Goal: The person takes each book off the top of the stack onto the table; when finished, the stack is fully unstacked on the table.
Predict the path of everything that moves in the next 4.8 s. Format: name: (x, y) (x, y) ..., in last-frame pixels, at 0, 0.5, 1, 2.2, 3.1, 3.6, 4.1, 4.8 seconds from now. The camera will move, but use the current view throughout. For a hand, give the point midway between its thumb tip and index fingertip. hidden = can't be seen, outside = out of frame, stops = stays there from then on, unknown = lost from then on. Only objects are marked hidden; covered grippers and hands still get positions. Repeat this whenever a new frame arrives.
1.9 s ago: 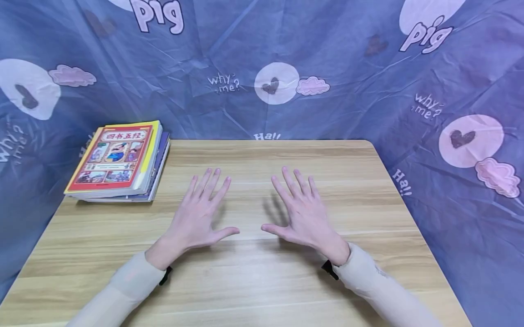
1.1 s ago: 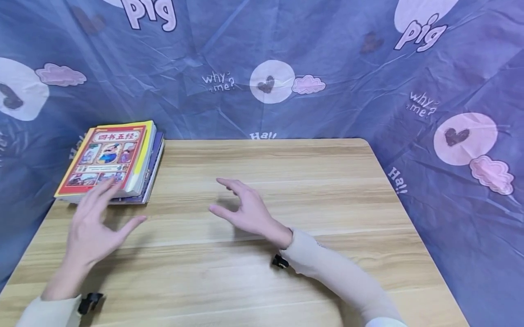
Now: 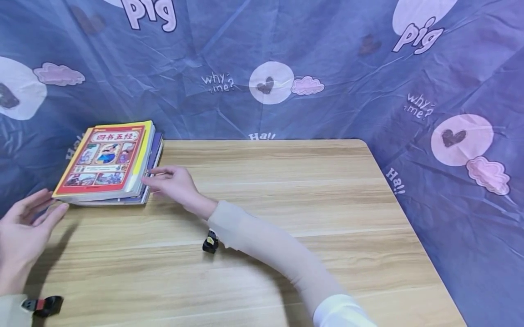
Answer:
red illustrated book: (103, 161) (103, 161) (104, 159) (114, 164) (140, 168) (165, 161) (186, 163) (184, 164)
left hand: (52, 199) (55, 197) (60, 195) (55, 188) stops
right hand: (146, 177) (134, 175) (130, 172) (141, 175) (167, 173) (192, 166) (208, 167) (204, 169)

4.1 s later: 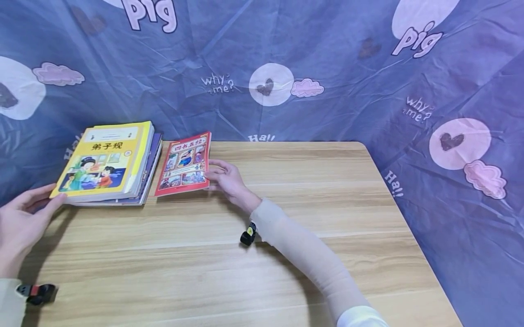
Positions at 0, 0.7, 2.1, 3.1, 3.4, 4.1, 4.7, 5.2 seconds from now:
golden yellow book with two figures: (100, 161) (100, 161) (100, 161) (104, 158) (106, 158) (113, 158) (126, 164) (136, 167)
right hand: (207, 168) (204, 170) (172, 171) (132, 176) (132, 177) (140, 177) (155, 177) (165, 177)

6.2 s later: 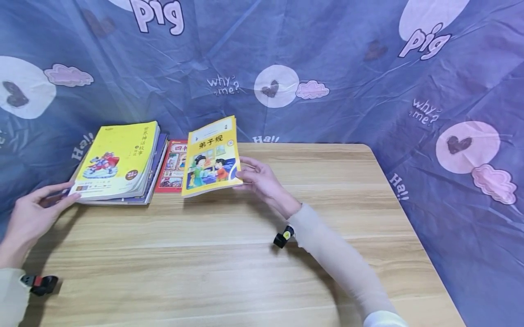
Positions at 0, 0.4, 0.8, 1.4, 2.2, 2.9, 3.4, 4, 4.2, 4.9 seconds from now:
golden yellow book with two figures: (212, 156) (233, 164) stops
right hand: (239, 168) (256, 171) (260, 175) (259, 177) (262, 180) (214, 177) (175, 179) (146, 179) (142, 179) (142, 179)

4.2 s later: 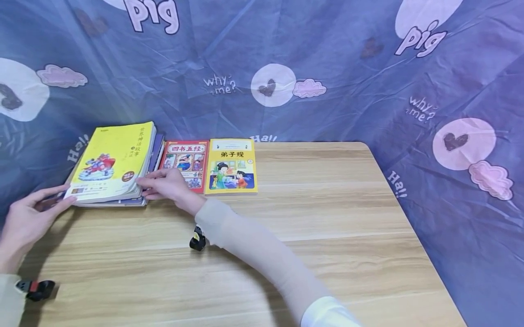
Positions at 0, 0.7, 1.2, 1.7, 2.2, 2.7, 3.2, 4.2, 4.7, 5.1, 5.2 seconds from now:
lemon yellow storybook: (111, 161) (111, 161) (114, 161) (124, 165) (141, 170) (173, 170) (213, 170) (290, 161) (290, 168) stops
right hand: (138, 181) (139, 181) (142, 181) (155, 176) (174, 178) (210, 181) (251, 184) (323, 179) stops

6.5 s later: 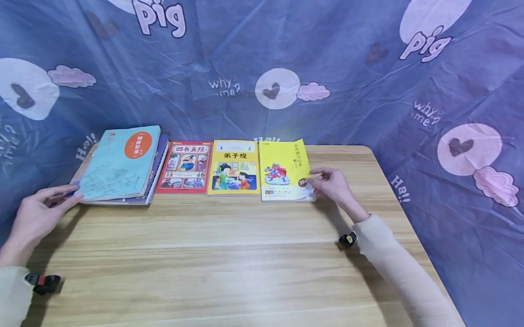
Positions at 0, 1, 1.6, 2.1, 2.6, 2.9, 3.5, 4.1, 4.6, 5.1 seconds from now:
light blue book with orange circle: (119, 163) (119, 163) (119, 163) (119, 163) (119, 163) (118, 163) (122, 167) (128, 171) (133, 172) (157, 175)
right hand: (315, 177) (220, 172) (177, 177) (150, 180) (145, 181) (142, 183) (150, 186) (153, 187) (159, 182) (188, 182)

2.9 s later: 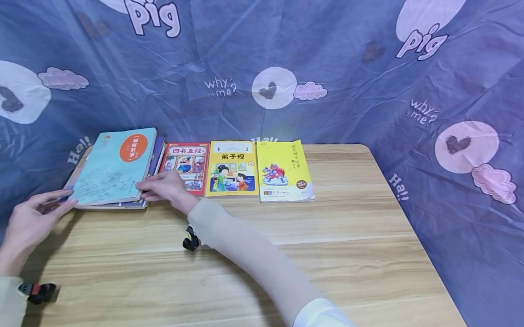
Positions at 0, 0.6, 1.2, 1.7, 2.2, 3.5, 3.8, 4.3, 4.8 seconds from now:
light blue book with orange circle: (113, 166) (117, 170) (123, 175) (129, 176) (154, 178) (270, 166) (299, 164) (328, 163) (331, 166)
right hand: (139, 186) (147, 189) (150, 190) (156, 185) (186, 185) (304, 182) (334, 181) (363, 178) unknown

